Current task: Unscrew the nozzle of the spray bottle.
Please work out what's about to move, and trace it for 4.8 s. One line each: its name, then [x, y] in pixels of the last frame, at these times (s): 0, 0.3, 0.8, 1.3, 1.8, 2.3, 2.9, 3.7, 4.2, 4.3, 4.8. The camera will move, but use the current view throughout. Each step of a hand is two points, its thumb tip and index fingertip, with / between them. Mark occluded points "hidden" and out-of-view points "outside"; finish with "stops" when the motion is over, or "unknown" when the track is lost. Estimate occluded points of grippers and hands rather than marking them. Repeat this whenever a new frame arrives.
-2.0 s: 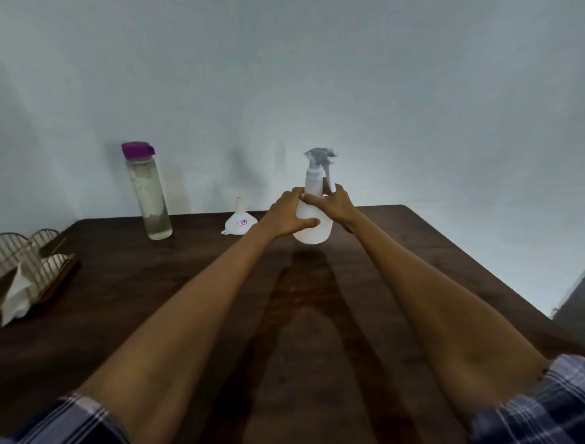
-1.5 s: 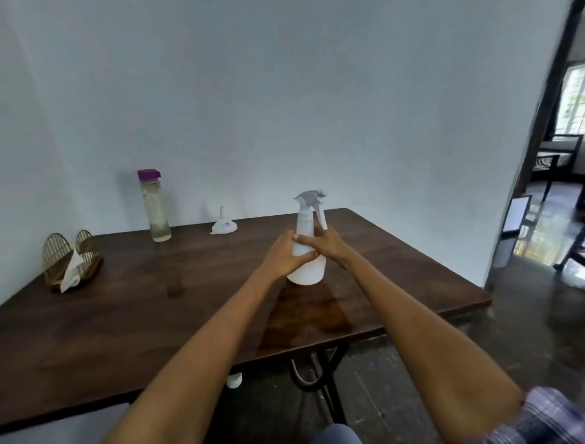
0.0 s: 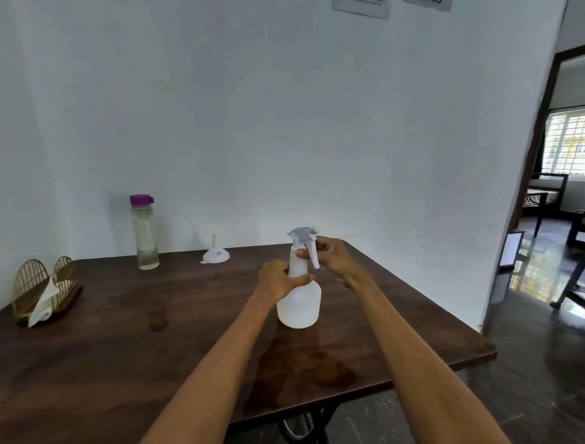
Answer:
white spray nozzle with tube: [303, 237] [307, 235] [302, 239] [297, 236] [293, 232] [305, 225] [293, 221] [384, 239] [373, 230] [375, 218] [384, 218]
right hand: [298, 252]/[297, 247] [309, 250]/[302, 248] [295, 247]/[295, 242] [288, 238]/[306, 230] [291, 215]/[305, 221] [296, 225]/[297, 218] [291, 231]/[300, 233] [384, 232]/[376, 237] [376, 224]/[370, 228] [376, 217]/[372, 221] [384, 216]/[383, 220]

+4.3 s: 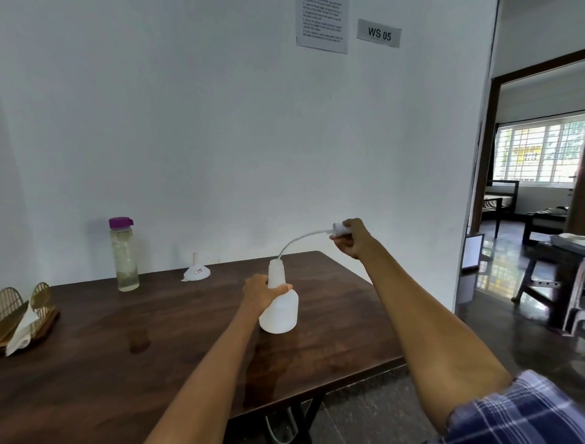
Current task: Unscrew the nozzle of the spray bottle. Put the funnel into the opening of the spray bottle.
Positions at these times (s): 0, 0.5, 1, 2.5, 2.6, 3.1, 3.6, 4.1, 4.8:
white spray bottle body: [279, 306] [279, 306] [279, 306] [278, 306] [279, 306] [279, 306] [269, 314] stops
white spray nozzle with tube: [341, 229] [349, 229] [343, 226] [356, 296] [355, 297] [343, 308] stops
left hand: [291, 284]/[276, 292] [291, 284]/[276, 293] [291, 284]/[276, 292] [291, 284]/[275, 291] [290, 285]/[275, 292] [290, 285]/[276, 290] [283, 291]/[258, 296] [153, 310]/[146, 314] [127, 298]/[125, 293]
right hand: [343, 228]/[339, 232] [350, 227]/[350, 230] [345, 223]/[345, 226] [355, 301]/[356, 295] [354, 301]/[353, 295] [350, 288]/[342, 291] [306, 249]/[293, 238] [180, 259]/[182, 253] [180, 277]/[210, 260]

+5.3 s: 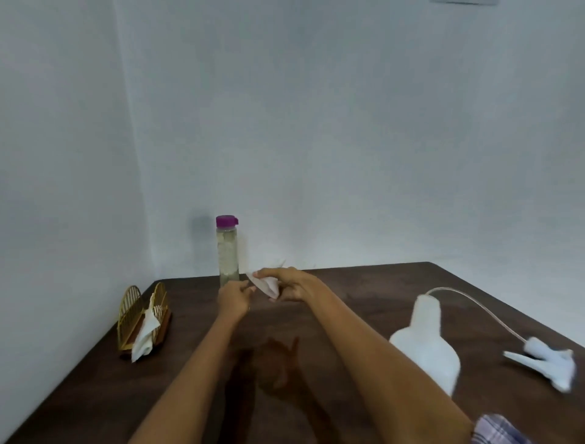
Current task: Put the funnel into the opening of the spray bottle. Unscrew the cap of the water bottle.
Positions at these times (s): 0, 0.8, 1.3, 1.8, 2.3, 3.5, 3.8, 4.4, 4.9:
white plastic funnel: [267, 285] [282, 310] [404, 246] [459, 271] [457, 293] hidden hidden [460, 293] [460, 293]
clear water bottle with lettering: [228, 256] [228, 256] [228, 256] [228, 256] [228, 256] [225, 257] [230, 265] [282, 334] [304, 357]
purple bottle cap: [227, 222] [227, 222] [227, 222] [227, 222] [227, 222] [226, 222] [230, 225] [279, 262] [297, 271]
left hand: [253, 287]/[252, 286] [264, 278]/[261, 278] [380, 235]/[357, 253] [413, 261]/[414, 266] [416, 270]/[402, 283] [208, 316]/[192, 311] [207, 321]/[192, 317] [268, 373]/[264, 346] [322, 347]/[297, 334]
right hand: [251, 275]/[256, 280] [305, 273]/[317, 290] [435, 245]/[429, 252] [486, 266]/[509, 259] [482, 281]/[497, 284] [213, 262]/[239, 250] [218, 274]/[231, 268] [262, 347]/[277, 331] [280, 287]/[304, 247]

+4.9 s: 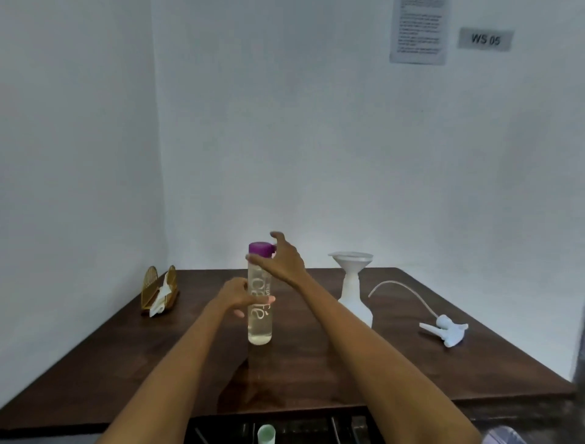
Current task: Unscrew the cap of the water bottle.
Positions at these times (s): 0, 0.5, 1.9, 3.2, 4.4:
purple bottle cap: [261, 249] hidden [261, 250] [259, 251] [387, 221]
left hand: [274, 298]/[262, 294] [260, 275]/[253, 272] [276, 276]/[267, 277] [276, 277]/[266, 277] [284, 279]/[241, 264]
right hand: [248, 256]/[270, 236] [249, 238]/[255, 247] [233, 238]/[254, 232] [250, 252]/[265, 251] [380, 228]/[393, 217]

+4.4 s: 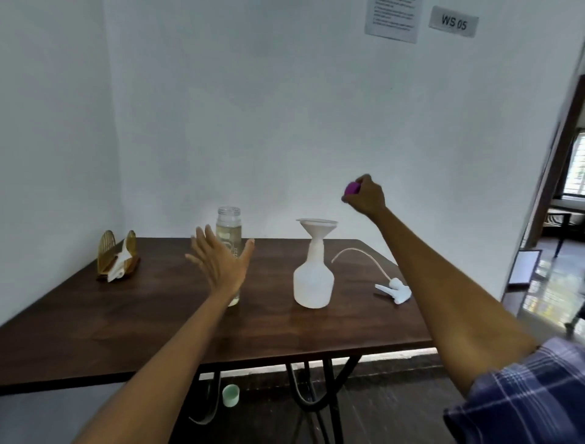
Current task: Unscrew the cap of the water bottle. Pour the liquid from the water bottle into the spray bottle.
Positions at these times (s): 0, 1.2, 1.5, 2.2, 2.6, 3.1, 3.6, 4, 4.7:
white spray bottle body: [314, 281] [313, 285] [302, 289] [292, 285] stops
white plastic funnel: [318, 228] [318, 228] [318, 228] [318, 228] [318, 228] [318, 228] [318, 228] [318, 228] [299, 224]
clear water bottle with lettering: [229, 249] [229, 249] [229, 249] [229, 249] [229, 249] [225, 261] [270, 256] [343, 254] [354, 248]
purple bottle cap: [353, 189] [356, 269] [358, 274] stops
left hand: [252, 241]/[208, 226] [327, 261]/[318, 260] [315, 264]/[307, 263] [251, 255]/[242, 279] [190, 258]/[190, 281] [181, 261]/[185, 282] [224, 248]/[227, 272] [268, 218]/[265, 241] [279, 219]/[284, 230]
right hand: [345, 196]/[358, 186] [354, 270]/[364, 258] [356, 260]/[362, 251] [309, 179]/[310, 170] [200, 237]/[248, 207] [211, 244]/[227, 235] [253, 237]/[256, 228] [319, 232]/[325, 226] [329, 241]/[340, 231]

